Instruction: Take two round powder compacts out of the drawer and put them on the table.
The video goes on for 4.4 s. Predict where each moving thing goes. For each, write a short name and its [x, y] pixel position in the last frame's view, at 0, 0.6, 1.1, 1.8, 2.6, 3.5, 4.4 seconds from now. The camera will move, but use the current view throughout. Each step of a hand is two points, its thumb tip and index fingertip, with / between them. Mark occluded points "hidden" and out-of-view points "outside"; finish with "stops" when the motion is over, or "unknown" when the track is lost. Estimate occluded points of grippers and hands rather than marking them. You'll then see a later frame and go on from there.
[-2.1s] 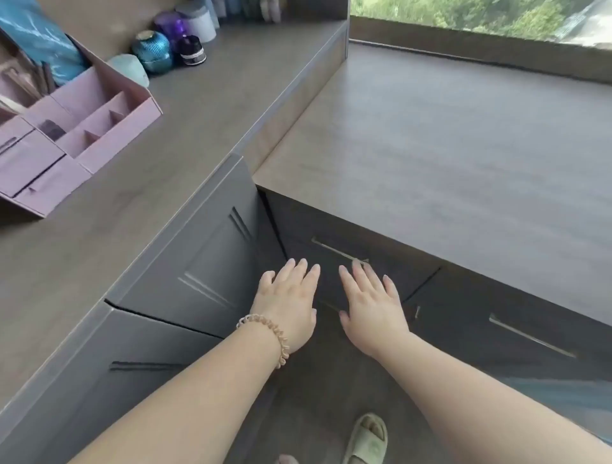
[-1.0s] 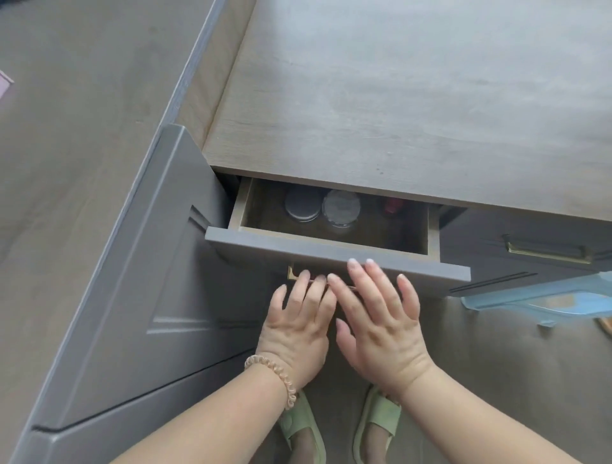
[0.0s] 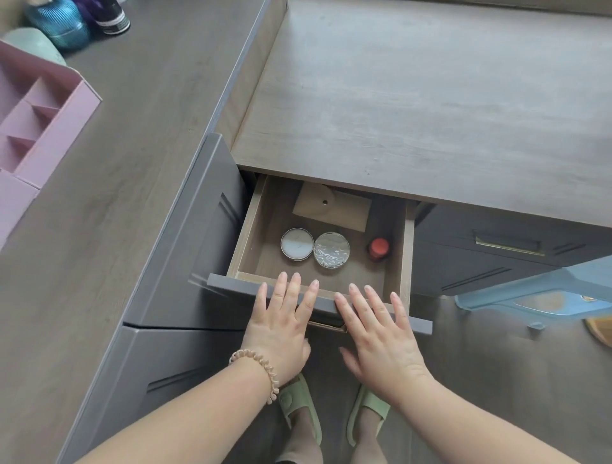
gray-fronted wooden drawer: [323, 263] [363, 255] stops
smooth silver round compact: [296, 244] [296, 244] [298, 259] [295, 270] outside outside outside
patterned clear-rimmed round compact: [332, 250] [332, 250] [323, 266] [324, 277] outside outside hidden
left hand: [312, 327]/[314, 274] [308, 240]/[306, 209] [302, 272]/[301, 233] [294, 280]/[301, 245] outside outside outside
right hand: [345, 356]/[344, 301] [327, 262]/[330, 228] [322, 291]/[322, 250] [330, 301]/[324, 264] outside outside outside

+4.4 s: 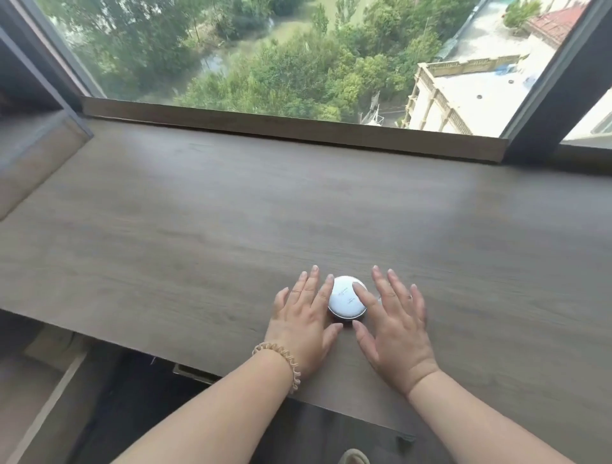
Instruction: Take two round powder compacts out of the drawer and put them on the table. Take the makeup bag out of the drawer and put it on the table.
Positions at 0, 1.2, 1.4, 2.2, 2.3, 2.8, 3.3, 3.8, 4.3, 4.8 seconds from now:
beige makeup pouch: [55, 346] [42, 346] [57, 344] outside outside [75, 347] outside [504, 357] [509, 356] [568, 407]
left hand: [342, 321]/[332, 269] [16, 376]/[22, 371] [38, 366]/[43, 365] outside outside [80, 322]/[65, 324] outside/[454, 425] [469, 365]/[482, 339] [474, 361]/[479, 358] [402, 401]/[387, 353]
right hand: [357, 321]/[357, 286] [26, 362]/[41, 334] [56, 359]/[61, 325] outside outside [83, 377]/[146, 318] outside/[560, 442] [513, 369]/[535, 337] [506, 362]/[519, 342] [408, 404]/[406, 343]

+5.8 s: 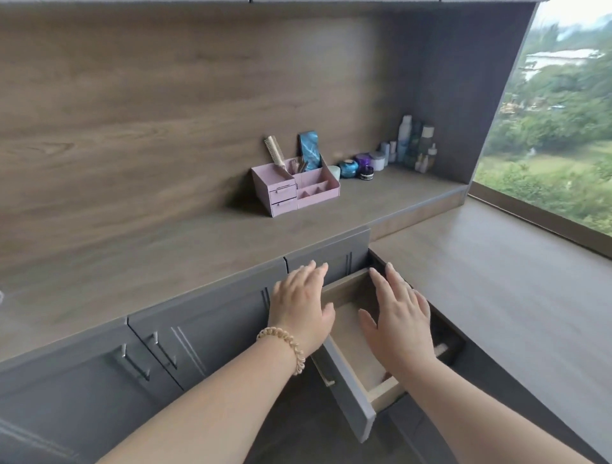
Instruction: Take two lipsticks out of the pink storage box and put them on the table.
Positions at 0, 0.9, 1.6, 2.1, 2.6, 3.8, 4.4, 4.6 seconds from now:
black lipstick: hidden hidden hidden [282, 194] [282, 194] [288, 205] [295, 204] [295, 209]
left hand: [332, 295]/[327, 258] [257, 209]/[263, 184] [264, 204]/[270, 187] [263, 205]/[269, 187] [262, 203]/[269, 186] [286, 212]/[282, 216] [290, 207]/[285, 216] [288, 203]/[285, 219]
right hand: [359, 304]/[372, 263] [296, 221]/[285, 205] [289, 209]/[285, 207] [299, 217]/[288, 209] [305, 223]/[297, 220] [293, 210]/[296, 210] [298, 210]/[301, 211] [298, 213]/[298, 210]

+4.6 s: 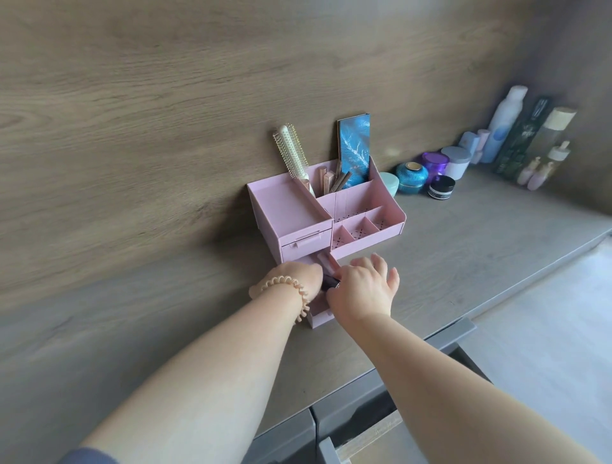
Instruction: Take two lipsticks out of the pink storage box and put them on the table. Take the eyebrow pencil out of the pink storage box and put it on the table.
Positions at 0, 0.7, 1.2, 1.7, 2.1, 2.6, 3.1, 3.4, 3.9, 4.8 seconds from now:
slim pink lipstick: hidden [308, 268] [503, 304] hidden hidden hidden hidden hidden hidden hidden
black lipstick: [332, 282] [341, 267] [544, 315] hidden hidden hidden hidden hidden hidden hidden
left hand: [318, 269]/[310, 293] [306, 264]/[298, 289] [515, 311]/[505, 297] unknown
right hand: [336, 288]/[335, 274] [343, 272]/[340, 261] [528, 318]/[536, 292] unknown

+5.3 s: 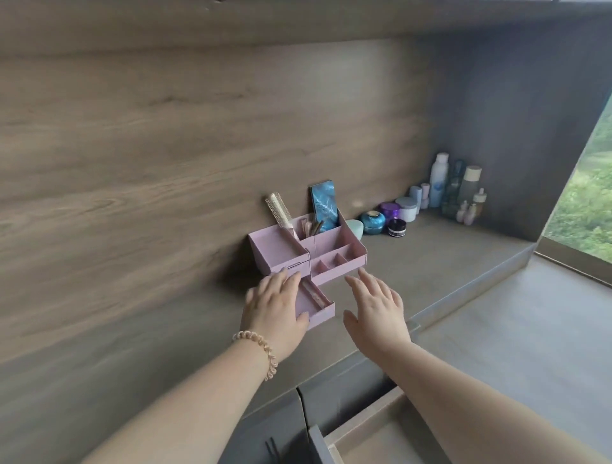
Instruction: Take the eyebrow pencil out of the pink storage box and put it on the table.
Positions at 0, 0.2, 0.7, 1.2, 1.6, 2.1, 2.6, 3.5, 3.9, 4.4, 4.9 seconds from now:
pair of brown eyebrow pencils: [316, 228] [316, 228] [316, 228] [315, 227] [311, 228] [329, 216] [399, 272] hidden hidden hidden hidden
left hand: [308, 306]/[298, 266] [319, 273]/[308, 237] [315, 250]/[296, 223] [315, 249]/[299, 224] [315, 250]/[299, 225] [316, 251]/[296, 224] [385, 281]/[381, 265] unknown
right hand: [346, 308]/[347, 272] [336, 273]/[335, 247] [324, 233]/[322, 218] [311, 222]/[316, 221] [308, 220]/[314, 218] [341, 203]/[338, 196] [421, 257]/[421, 245] unknown

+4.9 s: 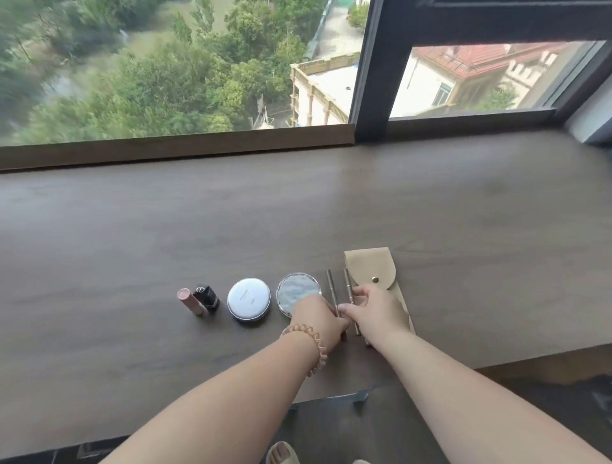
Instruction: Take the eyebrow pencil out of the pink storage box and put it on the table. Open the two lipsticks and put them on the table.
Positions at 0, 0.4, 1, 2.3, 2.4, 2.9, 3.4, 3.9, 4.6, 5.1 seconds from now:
black lipstick: [207, 298] [207, 298] [207, 298] [207, 295] [207, 295] [173, 250] [175, 239] [240, 259] [215, 274] [181, 281]
black lipstick cap: hidden hidden hidden hidden hidden hidden hidden [48, 176] [173, 284] [138, 281]
left hand: [344, 319]/[338, 332] [340, 307]/[339, 319] [336, 316]/[324, 304] [179, 301]/[174, 273] [175, 299]/[173, 268] [172, 236]/[164, 226] [158, 216]/[155, 221] [33, 142]/[53, 172] [178, 286]/[173, 271] [184, 272]/[179, 267]
right hand: [338, 303]/[352, 290] [338, 291]/[347, 285] [349, 295]/[347, 286] [198, 290]/[202, 284] [200, 284]/[203, 280] [153, 253]/[174, 232] [152, 252]/[173, 253] [228, 275]/[234, 274] [202, 290]/[191, 287] [161, 287]/[159, 311]

